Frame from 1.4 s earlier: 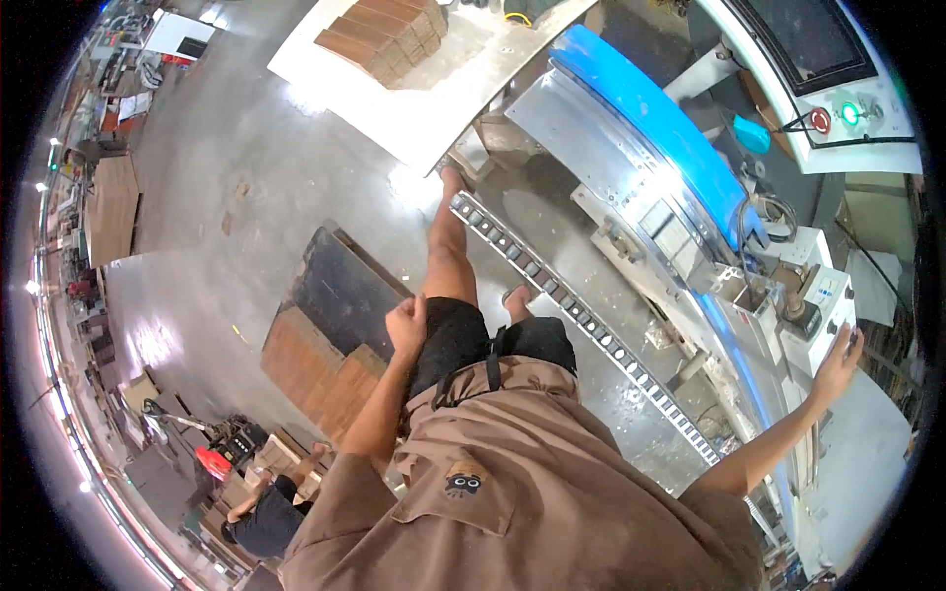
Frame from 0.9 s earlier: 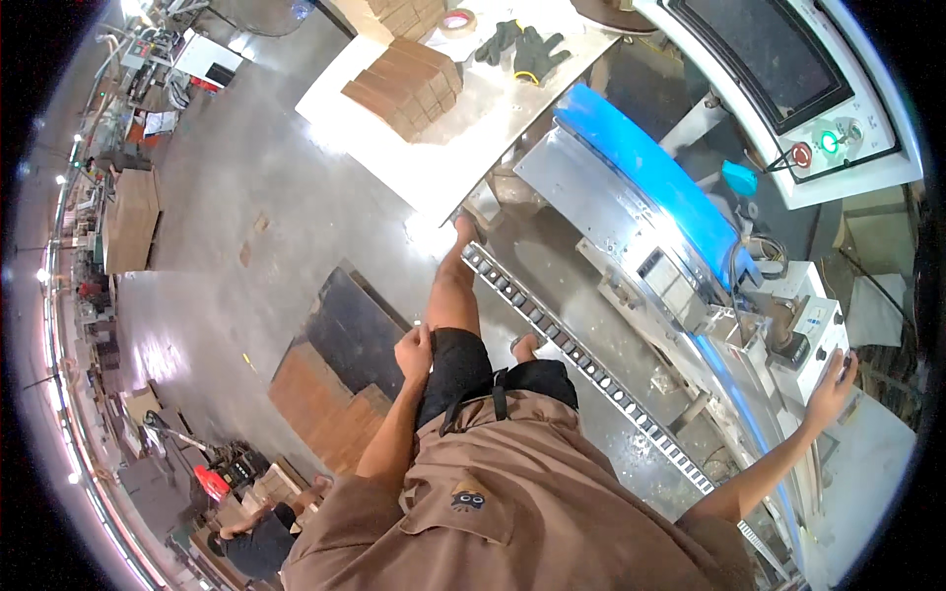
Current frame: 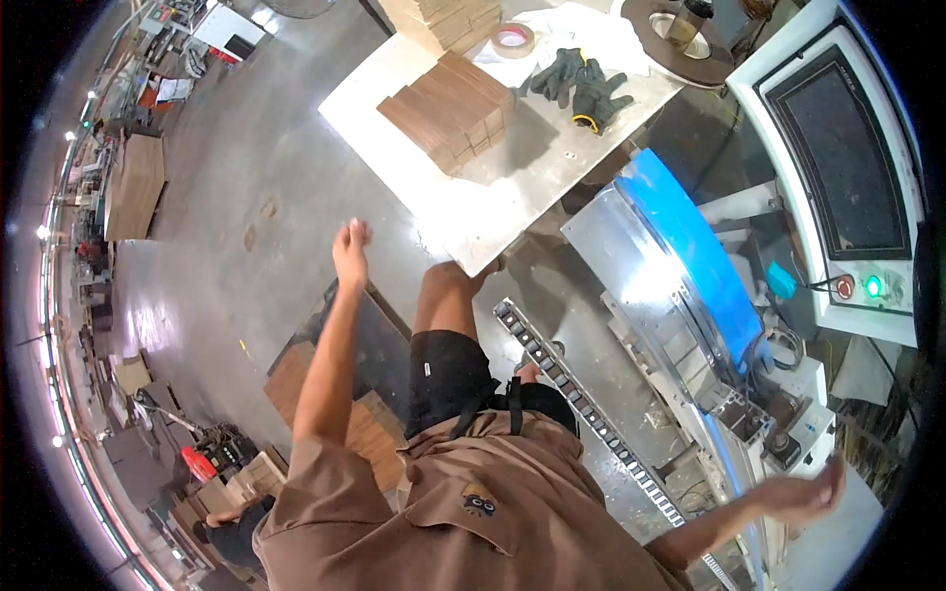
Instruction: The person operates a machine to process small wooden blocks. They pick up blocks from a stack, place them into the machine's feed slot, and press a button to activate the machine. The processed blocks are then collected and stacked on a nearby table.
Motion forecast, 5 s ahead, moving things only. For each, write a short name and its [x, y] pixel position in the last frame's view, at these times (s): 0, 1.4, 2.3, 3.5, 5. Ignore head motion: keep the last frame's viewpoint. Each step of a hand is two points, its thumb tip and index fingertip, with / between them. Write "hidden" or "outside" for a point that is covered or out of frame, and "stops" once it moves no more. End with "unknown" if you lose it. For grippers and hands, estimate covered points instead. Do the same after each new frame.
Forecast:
small stack of brown wooden strips: hidden [436, 201] [635, 255] [654, 266] [654, 266]
left hand: [355, 220]/[365, 231] [397, 188]/[417, 184] [616, 240]/[615, 197] [674, 331]/[692, 334] [664, 332]/[687, 324]
right hand: [825, 485]/[842, 453] [451, 206]/[487, 209] [651, 314]/[664, 295] [815, 444]/[826, 454] [819, 440]/[831, 448]

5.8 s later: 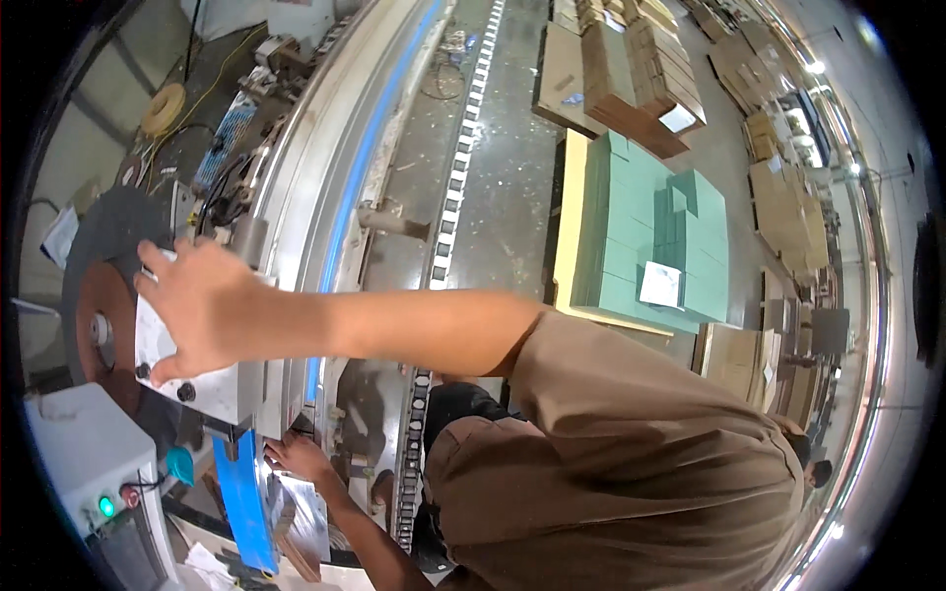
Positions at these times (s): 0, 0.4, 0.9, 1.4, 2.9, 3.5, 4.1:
left hand: [291, 435]/[280, 427] [279, 403]/[265, 402] [324, 514]/[316, 517] [314, 546]/[289, 554] [311, 408]/[304, 391] [299, 493]/[283, 496] [301, 529]/[280, 535]
right hand: [169, 379]/[156, 281] [163, 377]/[150, 283] [169, 350]/[155, 260] [167, 330]/[149, 244] [173, 349]/[154, 263] [173, 304]/[157, 231] [178, 308]/[159, 229]

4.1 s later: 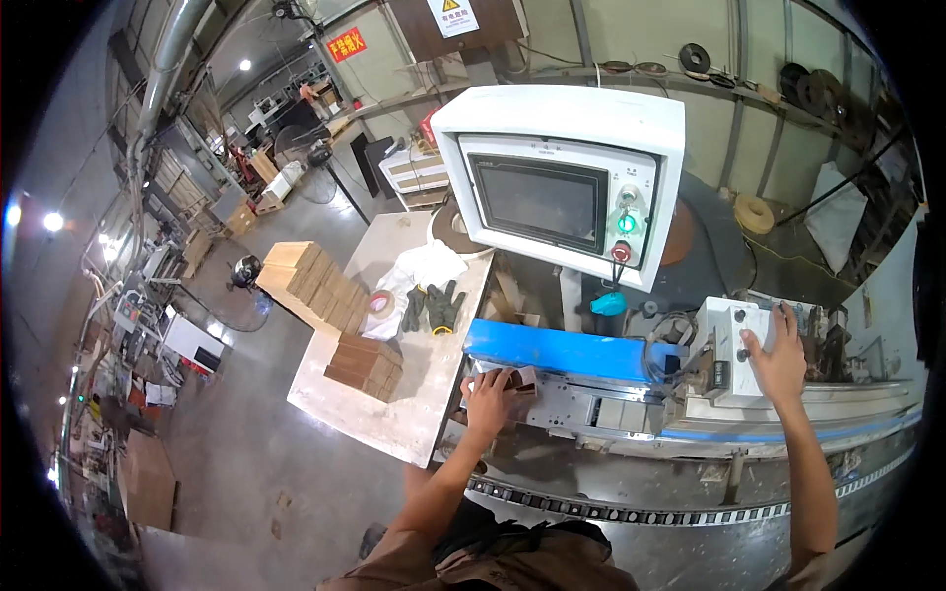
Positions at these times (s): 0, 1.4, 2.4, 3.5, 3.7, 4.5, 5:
brown wooden strip: hidden hidden hidden [614, 398] [614, 400] [645, 403] hidden
left hand: [513, 393]/[511, 370] [615, 419]/[629, 405] [516, 398]/[502, 372] [596, 408]/[612, 395] [594, 409]/[613, 395] [636, 411]/[637, 401] [497, 399]/[495, 380]

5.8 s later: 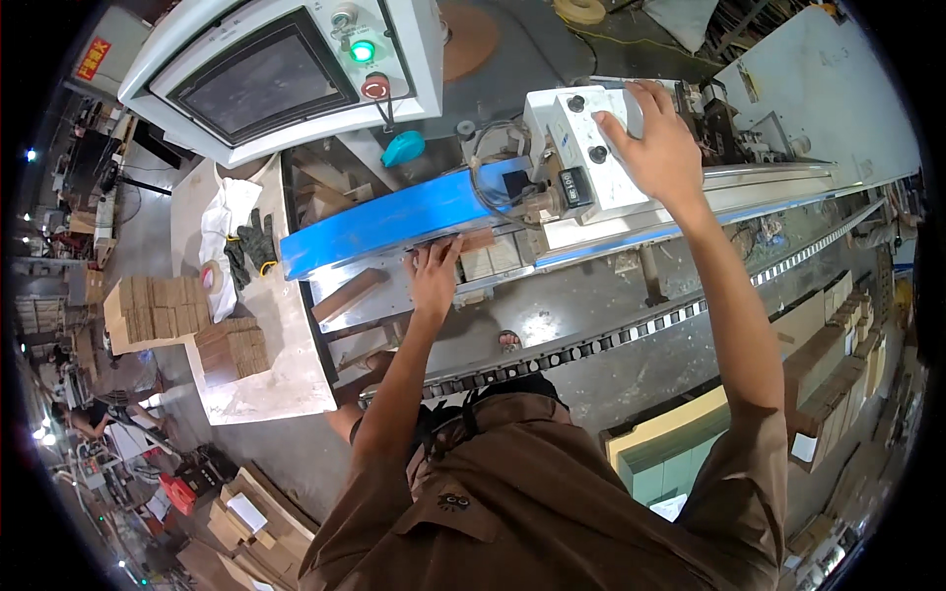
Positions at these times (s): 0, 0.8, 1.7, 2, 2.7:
brown wooden strip: [463, 244] [489, 243] hidden hidden hidden
left hand: [447, 264]/[457, 240] [475, 261]/[492, 233] [370, 283]/[357, 271] [368, 291]/[361, 270] [460, 264]/[471, 238]

